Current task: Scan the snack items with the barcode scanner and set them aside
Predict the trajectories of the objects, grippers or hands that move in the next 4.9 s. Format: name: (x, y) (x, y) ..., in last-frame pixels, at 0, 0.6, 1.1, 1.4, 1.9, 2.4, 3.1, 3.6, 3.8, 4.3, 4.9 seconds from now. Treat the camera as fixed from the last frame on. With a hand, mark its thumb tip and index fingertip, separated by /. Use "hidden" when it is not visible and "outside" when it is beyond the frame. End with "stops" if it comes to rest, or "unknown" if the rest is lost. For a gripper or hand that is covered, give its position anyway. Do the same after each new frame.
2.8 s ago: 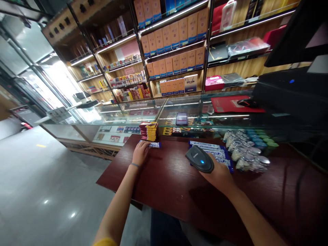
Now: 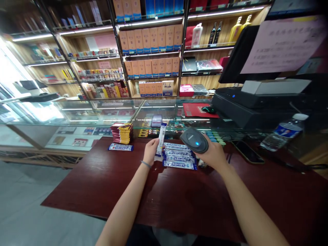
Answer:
black barcode scanner: (195, 141) (181, 155) (177, 156) (177, 154) (179, 153) (179, 151) (208, 136) (207, 137) (205, 137) (188, 145) (180, 153)
blue and white snack packet: (161, 140) (147, 143) (145, 145) (141, 136) (120, 152) stops
blue and white snack packet: hidden hidden hidden hidden hidden hidden (181, 155) (180, 156) (181, 152) (155, 143) (154, 142)
left hand: (160, 139)/(162, 140) (145, 144)/(148, 144) (144, 144)/(147, 143) (140, 144)/(140, 138) (115, 155)/(120, 150) (117, 154)/(122, 148) (185, 157)/(186, 151) (183, 157)/(186, 154) (179, 151)/(181, 147) (158, 141)/(159, 138) (156, 140)/(156, 139)
right hand: (193, 147)/(196, 138) (181, 162)/(181, 151) (178, 163)/(178, 152) (178, 162)/(178, 150) (179, 160)/(180, 149) (180, 159)/(181, 148) (201, 142)/(203, 143) (200, 142)/(203, 144) (199, 143)/(200, 144) (186, 153)/(187, 145) (181, 161)/(181, 149)

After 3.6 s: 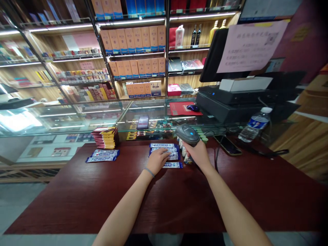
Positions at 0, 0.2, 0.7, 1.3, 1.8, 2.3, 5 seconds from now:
black barcode scanner: (188, 135) (187, 136) (173, 144) (166, 153) (164, 152) (158, 156) (179, 141)
blue and white snack packet: (166, 156) (166, 152) (141, 145) (140, 144) (136, 140) (110, 153) (98, 162)
left hand: (169, 157)/(172, 153) (164, 151)/(166, 147) (144, 143)/(144, 140) (142, 143)/(142, 141) (135, 138)/(137, 136) (111, 155)/(113, 149) (142, 139)/(143, 138)
right hand: (182, 141)/(185, 142) (181, 142)/(183, 142) (170, 152)/(172, 144) (166, 161)/(167, 149) (165, 161)/(165, 148) (158, 164)/(158, 153) (174, 148)/(176, 141)

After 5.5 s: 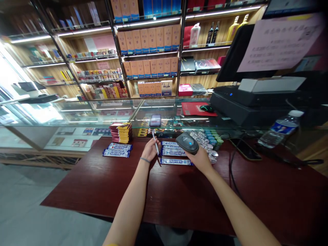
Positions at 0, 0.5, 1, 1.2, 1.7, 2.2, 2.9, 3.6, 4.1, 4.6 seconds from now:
black barcode scanner: (188, 143) (187, 144) (182, 149) (183, 147) (186, 145) (185, 146) (186, 145) (197, 139) stops
blue and white snack packet: (156, 144) (157, 142) (157, 141) (156, 141) (138, 133) (115, 155) stops
blue and white snack packet: (174, 153) (174, 153) (174, 153) (174, 153) (174, 153) (174, 153) (174, 153) (174, 153) (177, 153) (160, 140)
left hand: (157, 140)/(156, 137) (155, 139)/(158, 136) (157, 139)/(159, 138) (155, 138)/(158, 137) (137, 139)/(134, 132) (118, 158)/(119, 153) (116, 162)/(119, 154) (150, 148)/(153, 142) (174, 156)/(176, 150) (159, 141)/(161, 140)
right hand: (185, 150)/(187, 141) (184, 151)/(186, 142) (182, 157)/(181, 147) (182, 155)/(182, 146) (183, 152)/(186, 143) (183, 152)/(185, 144) (183, 152)/(185, 144) (192, 145)/(194, 140) unknown

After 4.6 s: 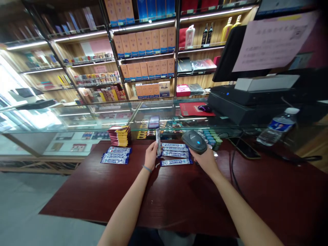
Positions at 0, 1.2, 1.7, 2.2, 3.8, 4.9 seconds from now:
black barcode scanner: (195, 141) (183, 150) (184, 149) (184, 149) hidden (179, 156)
blue and white snack packet: (158, 142) (151, 142) (124, 150) (114, 162) stops
blue and white snack packet: (176, 162) (176, 162) (176, 162) (176, 162) (178, 161) (153, 145)
left hand: (158, 143)/(160, 142) (151, 140)/(151, 140) (124, 154)/(124, 147) (110, 166)/(115, 159) (177, 166)/(178, 160) (150, 143)/(152, 143)
right hand: (189, 148)/(192, 142) (182, 158)/(182, 146) stops

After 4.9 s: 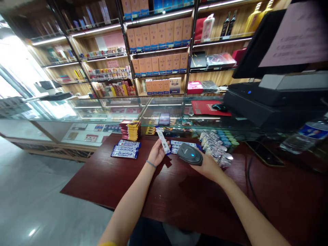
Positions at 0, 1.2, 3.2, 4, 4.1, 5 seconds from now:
black barcode scanner: (190, 154) (188, 153) (216, 140) (215, 141) (209, 142) (193, 150)
blue and white snack packet: (163, 141) (133, 138) (129, 143) stops
blue and white snack packet: hidden hidden (188, 153) (167, 142) (164, 142) (161, 141)
left hand: (160, 139)/(162, 139) (134, 140)/(134, 135) (187, 155)/(190, 149) (165, 137)/(168, 138) (162, 137)/(165, 139) (159, 135)/(161, 137)
right hand: (189, 163)/(188, 149) (187, 161)/(188, 148) (209, 145)/(210, 144) (208, 146)/(208, 147) (202, 148)/(203, 147) (192, 159)/(192, 146)

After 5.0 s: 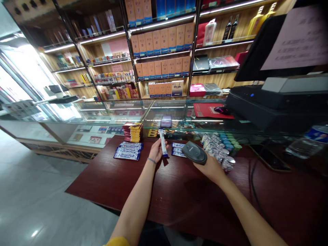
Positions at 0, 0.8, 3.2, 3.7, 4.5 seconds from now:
black barcode scanner: (194, 153) (193, 153) hidden (197, 152) (188, 163)
blue and white snack packet: (163, 143) (130, 147) stops
blue and white snack packet: hidden hidden (180, 140) (160, 145) (157, 143)
left hand: (161, 138)/(163, 139) (128, 148)/(131, 145) (178, 143)/(179, 140) (159, 143)/(161, 142) (155, 142)/(157, 140)

